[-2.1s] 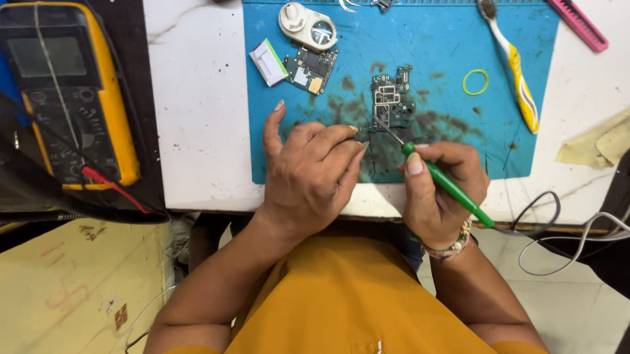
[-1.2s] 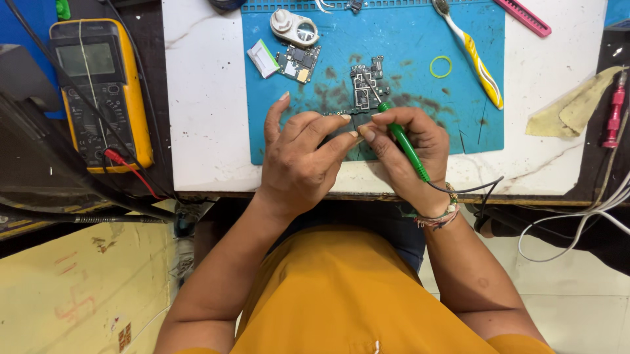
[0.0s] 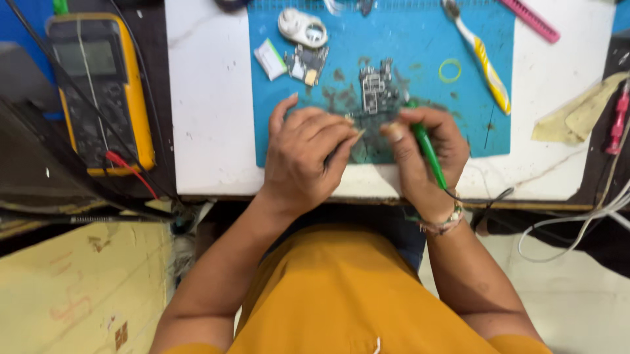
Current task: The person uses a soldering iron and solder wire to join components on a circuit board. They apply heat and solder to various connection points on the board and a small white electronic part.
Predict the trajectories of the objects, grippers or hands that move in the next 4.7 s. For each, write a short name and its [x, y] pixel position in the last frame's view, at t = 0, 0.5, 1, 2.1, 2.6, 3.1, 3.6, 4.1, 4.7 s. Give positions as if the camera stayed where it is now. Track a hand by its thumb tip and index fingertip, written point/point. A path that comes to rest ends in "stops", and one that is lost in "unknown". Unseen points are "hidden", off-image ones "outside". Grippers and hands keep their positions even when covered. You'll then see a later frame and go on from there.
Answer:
green soldering iron: [423, 141] [289, 81] hidden [497, 94] [472, 119] [473, 120] [473, 122] [467, 115] [462, 104]
round dark blue flux tin: [231, 3] [231, 3] hidden [426, 81] [426, 81] [426, 81] [426, 81] [426, 81] [441, 66]
right hand: [396, 132]/[404, 118] [269, 70]/[255, 45] unknown

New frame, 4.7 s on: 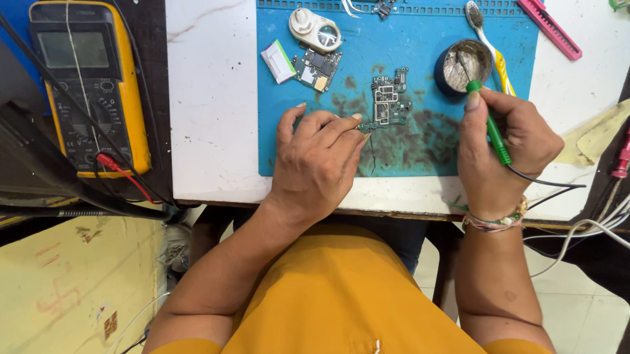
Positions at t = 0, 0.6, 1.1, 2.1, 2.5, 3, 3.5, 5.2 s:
green soldering iron: [486, 112] [492, 116] [508, 124] [439, 165] [429, 175] [426, 177] [420, 177] [417, 178]
left hand: [361, 145]/[360, 136] [366, 149]/[363, 144] [362, 151]/[361, 146] [354, 150]/[351, 147] [356, 150]/[349, 150] stops
right hand: [481, 97]/[484, 97] [484, 97]/[487, 102] [510, 93]/[510, 90] [420, 155]/[431, 145] [409, 164]/[419, 155] [405, 164]/[416, 158] [398, 163]/[408, 158] [394, 161]/[404, 159]

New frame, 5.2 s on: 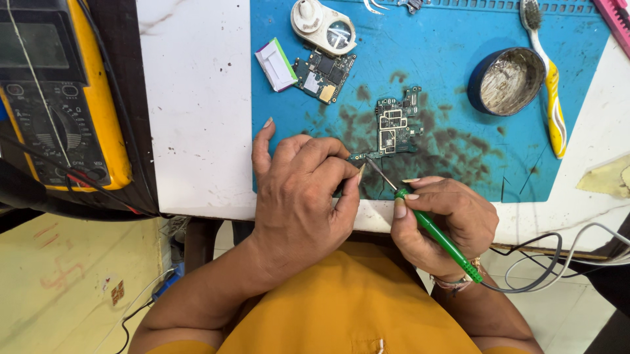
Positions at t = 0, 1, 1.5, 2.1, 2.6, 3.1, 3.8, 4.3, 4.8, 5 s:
green soldering iron: [426, 222] [425, 222] [424, 222] [424, 222] [424, 223] [424, 222] [433, 219] [447, 207] [522, 174] [524, 172]
right hand: [402, 196]/[414, 198] [401, 196]/[414, 198] [401, 196]/[414, 198] [401, 197]/[412, 198] [402, 196]/[414, 198] [401, 197]/[412, 199] [411, 195]/[425, 195] [438, 193]/[451, 187] [567, 177]/[523, 184] [571, 173]/[526, 181]

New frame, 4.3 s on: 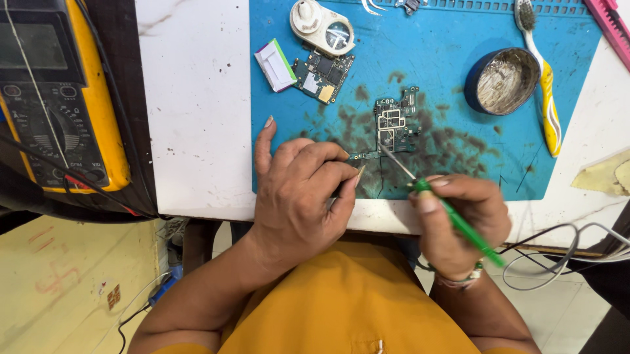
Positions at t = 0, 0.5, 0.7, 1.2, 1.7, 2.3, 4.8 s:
green soldering iron: [444, 206] [517, 173] [519, 171] [525, 169] [493, 173] [509, 250] hidden
left hand: [355, 179]/[350, 176] [357, 180]/[353, 177] [357, 180]/[353, 177] [357, 179]/[353, 176] [356, 179]/[352, 177] [354, 185]/[350, 182] [348, 191]/[343, 187]
right hand: [435, 193]/[447, 186] [561, 176]/[519, 183] [565, 172]/[521, 180] [581, 171]/[527, 176] [520, 175]/[497, 171] [487, 211]/[494, 210] unknown

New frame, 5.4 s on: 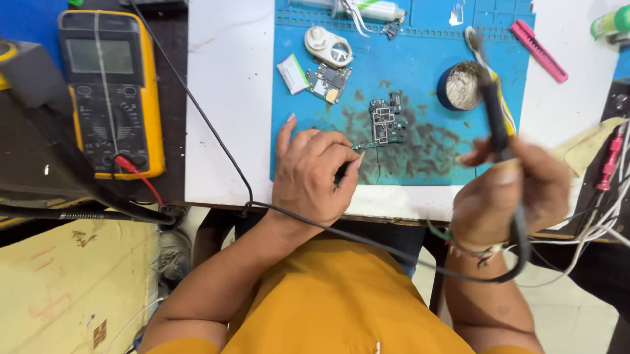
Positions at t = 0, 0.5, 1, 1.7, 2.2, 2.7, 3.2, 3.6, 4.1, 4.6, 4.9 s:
dark grey soldering iron: [498, 133] [431, 172] [426, 185] [423, 205] stops
right hand: [510, 163]/[522, 141] [434, 184]/[445, 176] [424, 190]/[434, 175] [413, 195]/[424, 190] stops

